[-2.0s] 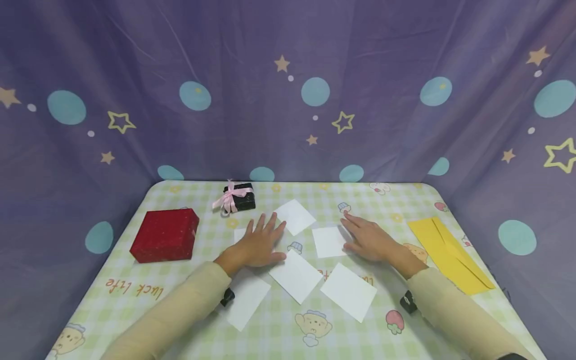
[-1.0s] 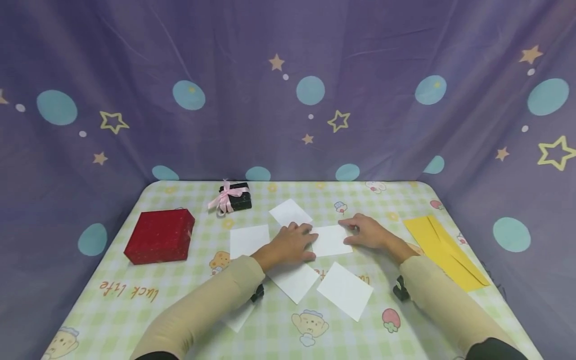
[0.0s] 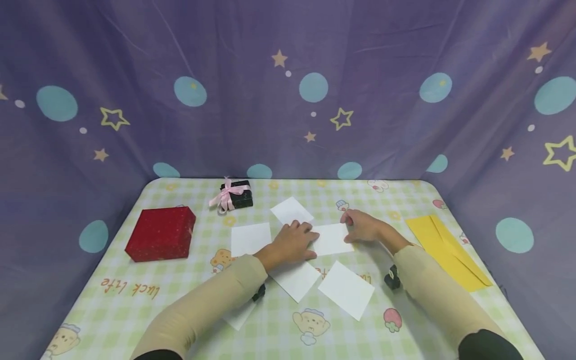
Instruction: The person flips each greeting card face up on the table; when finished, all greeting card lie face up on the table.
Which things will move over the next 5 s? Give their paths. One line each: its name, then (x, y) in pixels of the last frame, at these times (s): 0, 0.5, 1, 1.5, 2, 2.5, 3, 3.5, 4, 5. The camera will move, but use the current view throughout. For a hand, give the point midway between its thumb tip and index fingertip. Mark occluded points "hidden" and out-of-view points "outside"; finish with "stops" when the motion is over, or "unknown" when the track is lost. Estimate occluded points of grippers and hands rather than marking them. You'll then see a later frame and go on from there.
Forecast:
white greeting card with four red characters: (330, 239) (332, 239) (332, 238) (327, 229) (327, 226) (331, 224) (342, 220) (353, 222) (353, 226) (351, 229)
left hand: (311, 245) (311, 244) (308, 232) (305, 224) (303, 226) (308, 226) (319, 221) (329, 221) (329, 224) (329, 227)
right hand: (336, 231) (336, 232) (337, 229) (339, 229) (336, 228) (339, 222) (352, 215) (362, 218) (361, 222) (359, 222)

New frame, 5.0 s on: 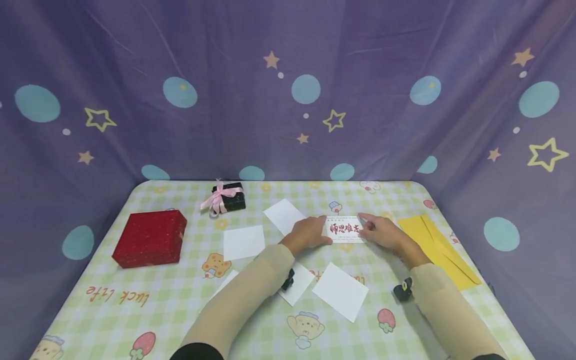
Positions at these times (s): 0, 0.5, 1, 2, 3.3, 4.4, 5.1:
greeting card with pink blossoms: (340, 292) (340, 292) (340, 292) (340, 292) (340, 291) (343, 281) (346, 257)
left hand: (322, 228) (322, 236) (320, 265) (320, 279) (320, 276) (322, 268) (322, 254)
right hand: (352, 223) (355, 226) (346, 254) (348, 289) (348, 288) (350, 282) (357, 261)

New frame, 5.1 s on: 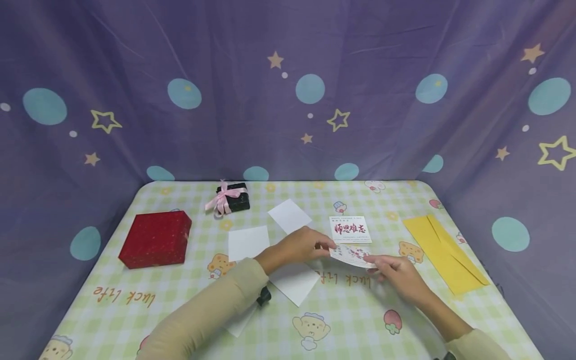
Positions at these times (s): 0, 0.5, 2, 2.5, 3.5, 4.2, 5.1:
left hand: (327, 254) (331, 253) (335, 256) (335, 258) (334, 257) (302, 227) (268, 214)
right hand: (362, 261) (364, 251) (365, 258) (364, 260) (363, 260) (349, 221) (298, 215)

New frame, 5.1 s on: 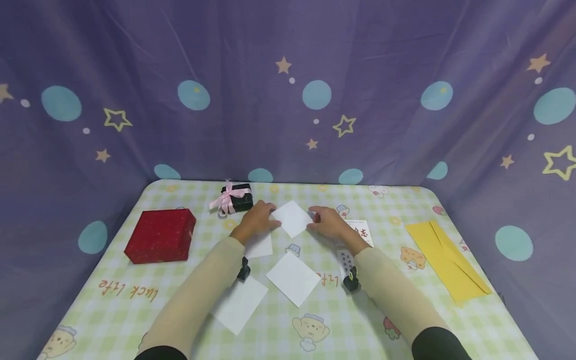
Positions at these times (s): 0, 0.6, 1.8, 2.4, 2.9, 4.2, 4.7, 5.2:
greeting card with sunflowers: (292, 218) (293, 218) (292, 214) (301, 213) (300, 211) (312, 225) (313, 231) (312, 232)
left hand: (271, 215) (272, 215) (270, 213) (276, 209) (274, 200) (288, 216) (288, 223) (288, 224)
right hand: (302, 217) (300, 220) (300, 211) (304, 207) (304, 208) (316, 216) (315, 222) (315, 223)

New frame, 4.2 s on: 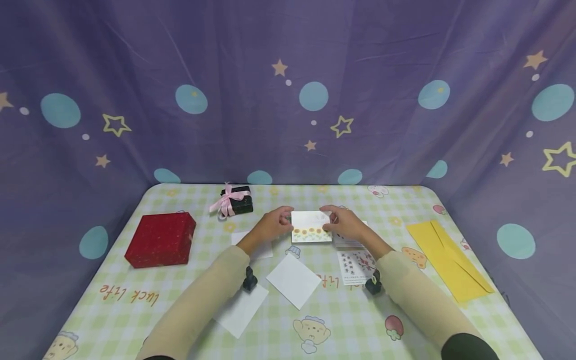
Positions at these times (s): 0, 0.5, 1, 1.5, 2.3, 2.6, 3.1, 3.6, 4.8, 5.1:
left hand: (287, 217) (287, 225) (287, 226) (288, 227) (289, 226) (286, 224) (277, 258) (277, 263) (277, 262) (276, 256)
right hand: (315, 217) (314, 223) (314, 225) (314, 226) (314, 227) (314, 223) (302, 253) (299, 274) stops

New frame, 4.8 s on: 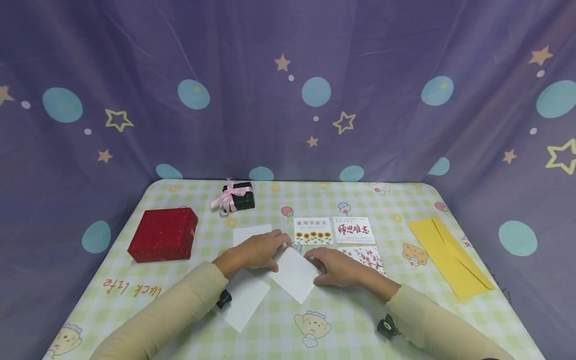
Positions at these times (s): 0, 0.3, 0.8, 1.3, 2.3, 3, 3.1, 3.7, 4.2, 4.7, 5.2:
white greeting card with long red inscription: (295, 275) (294, 271) (300, 246) (306, 232) (314, 238) (318, 259) (318, 261) (318, 266) stops
left hand: (279, 258) (278, 252) (278, 245) (285, 247) (291, 234) (296, 254) (296, 255) (296, 258) (296, 260) (296, 260) (292, 253)
right hand: (302, 270) (301, 266) (307, 248) (312, 243) (326, 231) (325, 247) (325, 250) (325, 254) (325, 255) (324, 257) (323, 249)

